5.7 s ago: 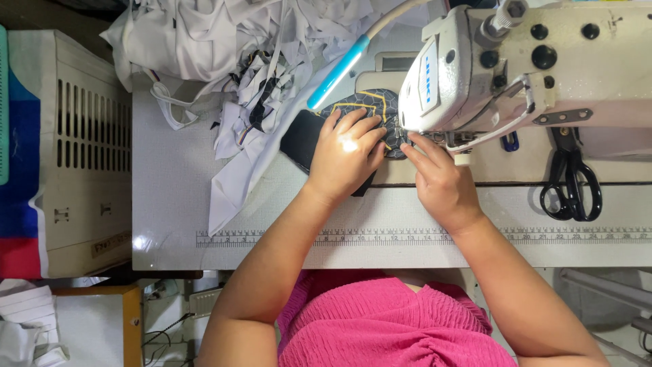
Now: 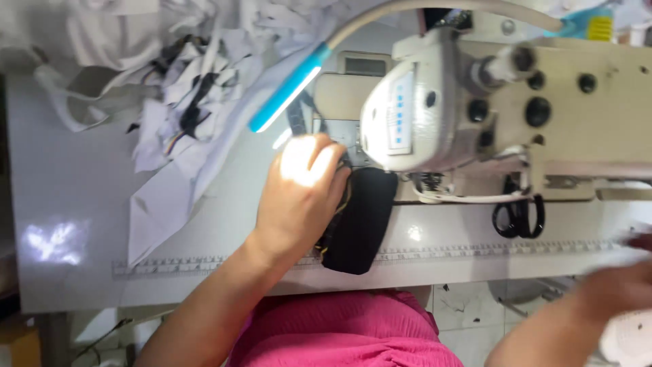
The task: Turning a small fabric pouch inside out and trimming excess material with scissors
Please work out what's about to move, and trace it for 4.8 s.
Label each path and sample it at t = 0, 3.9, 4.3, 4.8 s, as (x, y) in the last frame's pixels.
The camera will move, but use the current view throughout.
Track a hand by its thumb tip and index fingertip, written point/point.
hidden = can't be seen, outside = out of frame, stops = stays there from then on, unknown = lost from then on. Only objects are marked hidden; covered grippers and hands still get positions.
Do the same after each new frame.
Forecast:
black fabric pouch with yellow pattern: (351, 212) (254, 270) (256, 269) (266, 271)
large black scissors: (519, 204) (463, 299) (377, 267) (377, 267)
left hand: (343, 163)/(341, 154) (242, 219)/(240, 233) (251, 228)/(251, 232) (259, 233)/(260, 244)
right hand: outside/(634, 241) (500, 359)/(480, 325) (419, 324)/(407, 281) (421, 320)/(409, 282)

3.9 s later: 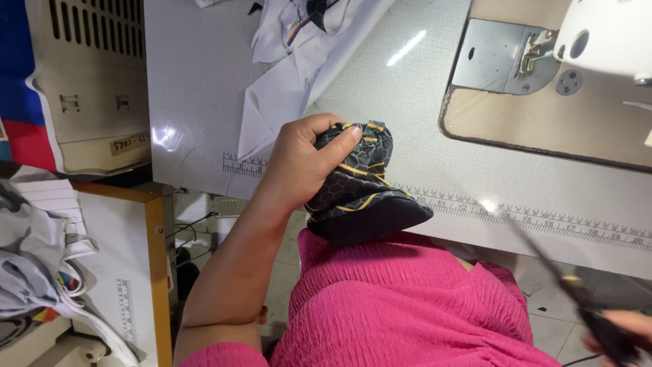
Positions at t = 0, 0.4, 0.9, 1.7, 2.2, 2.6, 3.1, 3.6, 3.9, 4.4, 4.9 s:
black fabric pouch with yellow pattern: (362, 192) (367, 191) (378, 196) (378, 193) (379, 194) (387, 194) (376, 196) (377, 200) (367, 196) (361, 195) (360, 196)
large black scissors: (573, 287) (482, 225) (483, 226) (479, 223) (483, 217) (510, 232) (478, 232) (478, 241) (481, 228) stops
left hand: (360, 133)/(354, 150) (371, 144)/(368, 150) (379, 152)/(376, 166) (372, 154)/(360, 176) (375, 158)/(367, 176) (375, 162)/(379, 155) (365, 183)/(374, 165) (380, 185)/(388, 170) (370, 197)/(390, 187) (377, 209)/(378, 212) (377, 213)/(378, 217)
right hand: (604, 364)/(586, 321) (521, 299)/(521, 250) (526, 295)/(523, 252) (518, 287)/(523, 246) (517, 275)/(532, 245) (522, 310)/(525, 259) (509, 308)/(511, 262) (518, 313)/(518, 270) (526, 302)/(527, 257) (532, 305)/(536, 255) (536, 312)/(543, 257)

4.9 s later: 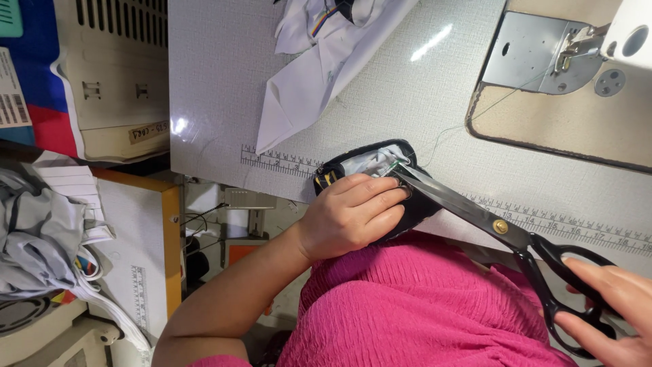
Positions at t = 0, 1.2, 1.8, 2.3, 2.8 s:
black fabric pouch with yellow pattern: (379, 190) (380, 188) (380, 189) (388, 197) (371, 215)
large black scissors: (501, 227) (501, 219) (504, 214) (609, 177) outside
left hand: (396, 208)/(396, 212) (401, 210)/(390, 216) (401, 210)/(392, 215) (393, 215)/(413, 201) (367, 217)/(374, 223)
right hand: (555, 316)/(565, 260) (560, 310)/(569, 255) (565, 303)/(571, 247) unknown

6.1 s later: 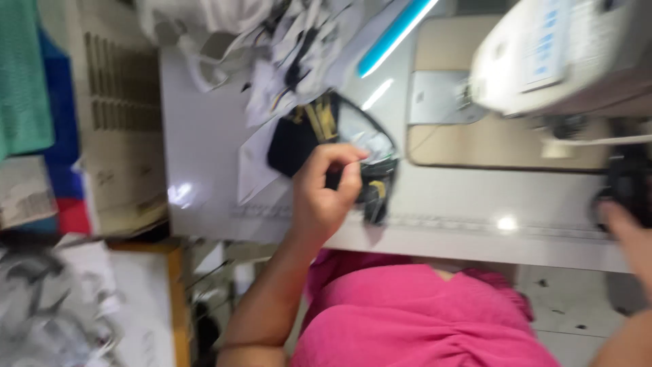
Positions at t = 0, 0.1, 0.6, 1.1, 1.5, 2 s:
large black scissors: (627, 178) (617, 168) (618, 181) (540, 278) (455, 260) (435, 240)
left hand: (350, 163)/(358, 158) (353, 161)/(360, 156) (371, 160)/(371, 156) (372, 166)/(366, 170) (364, 168)/(358, 170) (362, 169)/(356, 173)
right hand: (607, 198)/(636, 180) (598, 206)/(638, 184) (615, 228)/(631, 204) (585, 335)/(558, 320) (542, 315)/(478, 305) (510, 289)/(462, 288)

